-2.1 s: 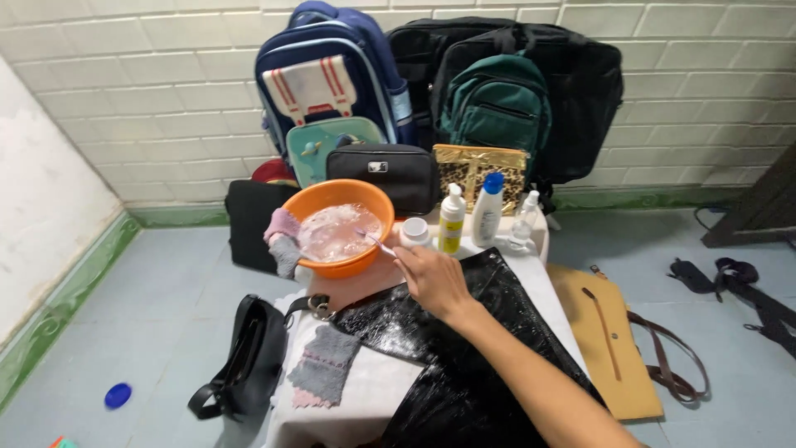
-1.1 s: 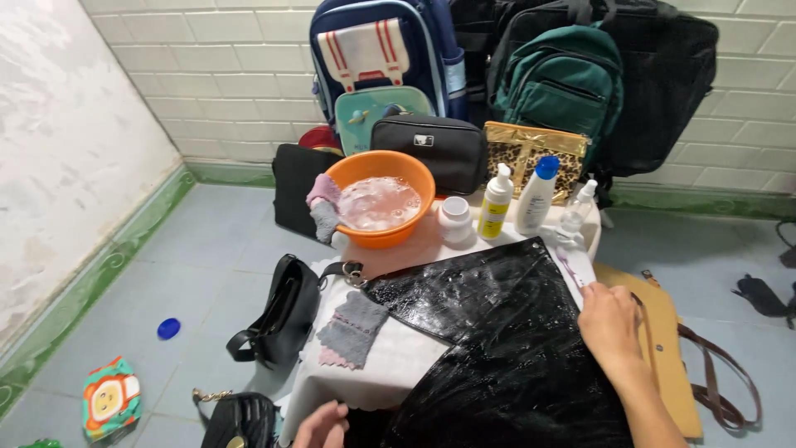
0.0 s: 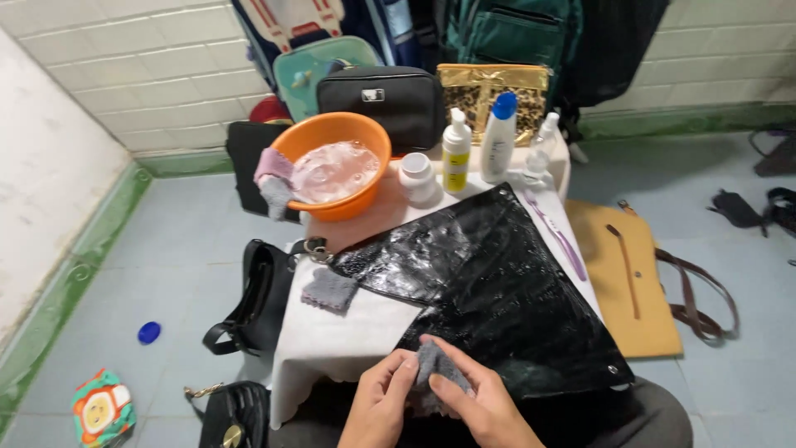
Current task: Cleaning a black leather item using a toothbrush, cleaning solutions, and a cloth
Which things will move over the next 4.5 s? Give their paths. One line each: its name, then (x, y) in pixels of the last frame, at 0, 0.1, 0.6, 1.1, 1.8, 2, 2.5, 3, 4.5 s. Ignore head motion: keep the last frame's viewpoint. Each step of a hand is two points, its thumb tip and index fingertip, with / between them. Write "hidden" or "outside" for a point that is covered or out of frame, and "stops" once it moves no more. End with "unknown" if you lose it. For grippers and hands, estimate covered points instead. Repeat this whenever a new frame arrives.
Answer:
grey and pink cloth: (434, 371) (442, 372) (534, 200) (496, 187) (450, 224) (414, 254) (487, 194) (401, 220) (368, 285)
left hand: (412, 364)/(429, 374) (420, 366)/(439, 377) (376, 305)/(372, 291) (343, 290)/(333, 266) (338, 299)/(333, 267) (340, 298)/(333, 267) (337, 299)/(323, 259) stops
right hand: (436, 383)/(425, 346) (445, 377)/(428, 354) (526, 211)/(533, 186) (503, 200)/(491, 181) (452, 243)/(436, 225) (423, 269)/(401, 254) (495, 185)/(488, 176) (406, 233)/(391, 214) (395, 274)/(358, 280)

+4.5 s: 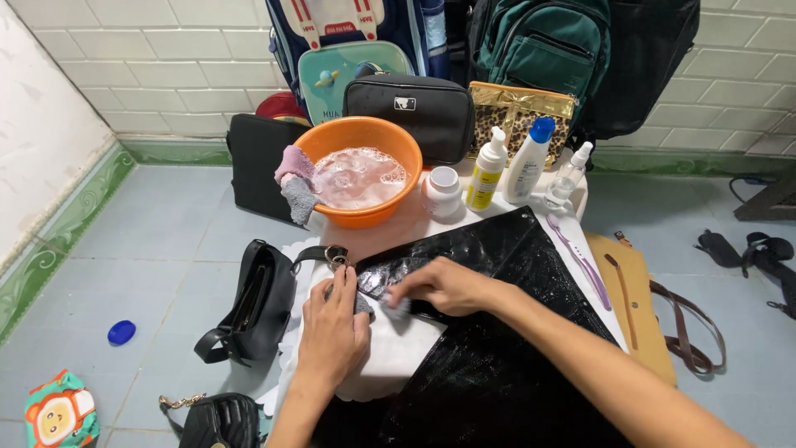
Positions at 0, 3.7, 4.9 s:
grey and pink cloth: (397, 305) (349, 172) (359, 171)
left hand: (362, 317)/(349, 272) (309, 227)/(308, 206) (352, 175)/(348, 174)
right hand: (429, 296)/(390, 300) (347, 188)/(346, 177) (374, 173)/(371, 169)

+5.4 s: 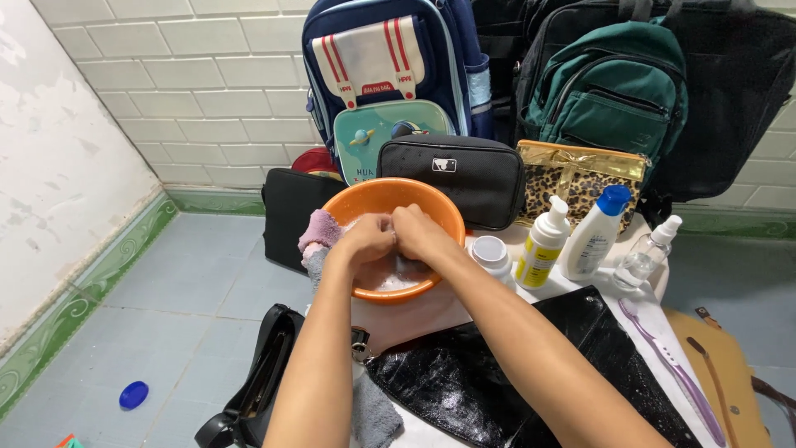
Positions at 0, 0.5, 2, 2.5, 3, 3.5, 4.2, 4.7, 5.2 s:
left hand: (391, 235)/(398, 237) (375, 224)/(373, 226) (383, 247)/(382, 236) (390, 248)/(386, 236) (389, 234)/(384, 236) (371, 197)/(378, 187) (375, 194)/(382, 177) (384, 199)/(382, 175) (352, 226)/(361, 205)
right hand: (399, 238)/(398, 238) (383, 222)/(387, 219) (401, 245)/(403, 241) (405, 253)/(403, 244) (393, 247)/(392, 248) (406, 203)/(399, 195) (391, 183)/(383, 179) (382, 218)/(399, 176) (365, 208)/(365, 192)

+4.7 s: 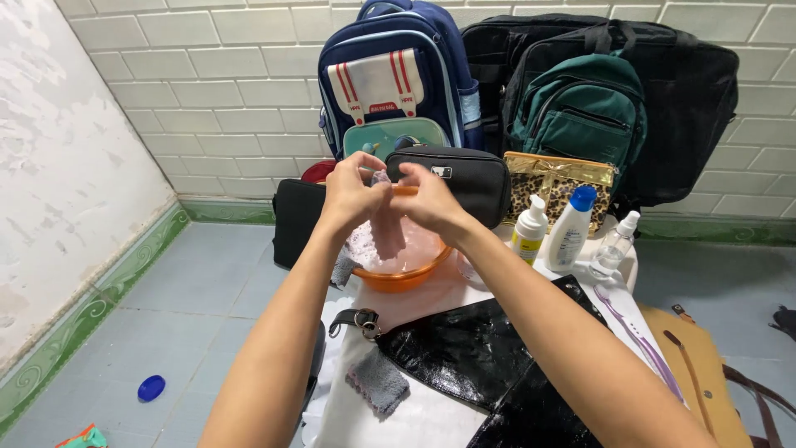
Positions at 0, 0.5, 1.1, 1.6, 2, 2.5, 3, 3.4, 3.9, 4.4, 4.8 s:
grey and pink cloth: (386, 221) (388, 211) (371, 221) (400, 205) (382, 212) (388, 207) (384, 213) (409, 252) (453, 319) (520, 422) outside
left hand: (389, 190)/(387, 170) (361, 214)/(368, 197) (384, 207)/(381, 214) (395, 220)/(389, 215) (388, 198)/(381, 213) (378, 208)/(375, 204) (390, 209)/(387, 226) (372, 200)/(373, 203) (353, 171)/(341, 179) outside outside
right hand: (387, 206)/(401, 174) (373, 199)/(372, 186) (380, 206)/(366, 183) (394, 197)/(399, 203) (389, 221)/(372, 191) (386, 218)/(388, 222) (382, 225)/(387, 204) (391, 224)/(395, 230) (388, 161)/(383, 163) (523, 434)/(520, 405) outside

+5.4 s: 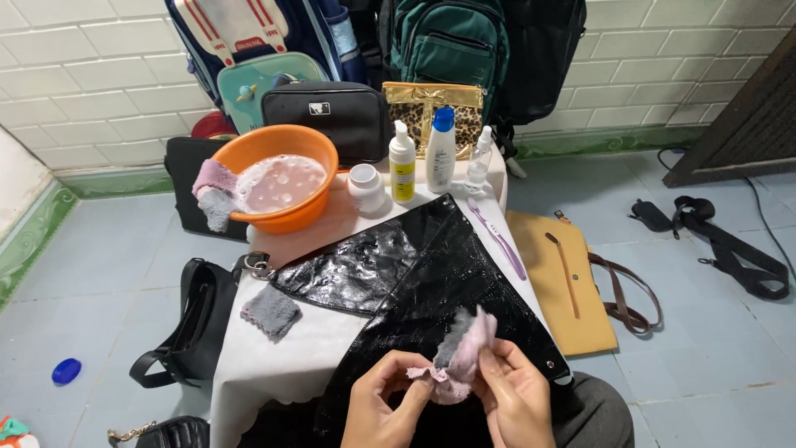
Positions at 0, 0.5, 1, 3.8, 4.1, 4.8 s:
grey and pink cloth: (460, 358) (466, 361) (438, 376) (328, 405) (338, 405) (348, 382)
left hand: (428, 383)/(433, 375) (441, 383)/(442, 386) (398, 371)/(402, 377) unknown
right hand: (484, 360)/(477, 343) (459, 369)/(463, 334) (479, 386)/(504, 338) (309, 446)/(295, 428) outside/(315, 422) (339, 431)/(328, 388)

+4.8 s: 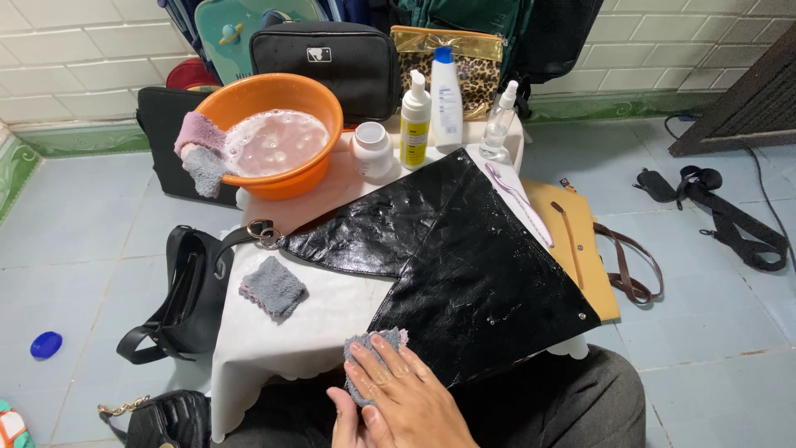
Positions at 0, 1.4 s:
grey and pink cloth: (373, 357) (422, 326)
left hand: (339, 396)/(370, 365) (366, 373)/(408, 359)
right hand: (366, 409)/(352, 364) (431, 367)/(419, 320)

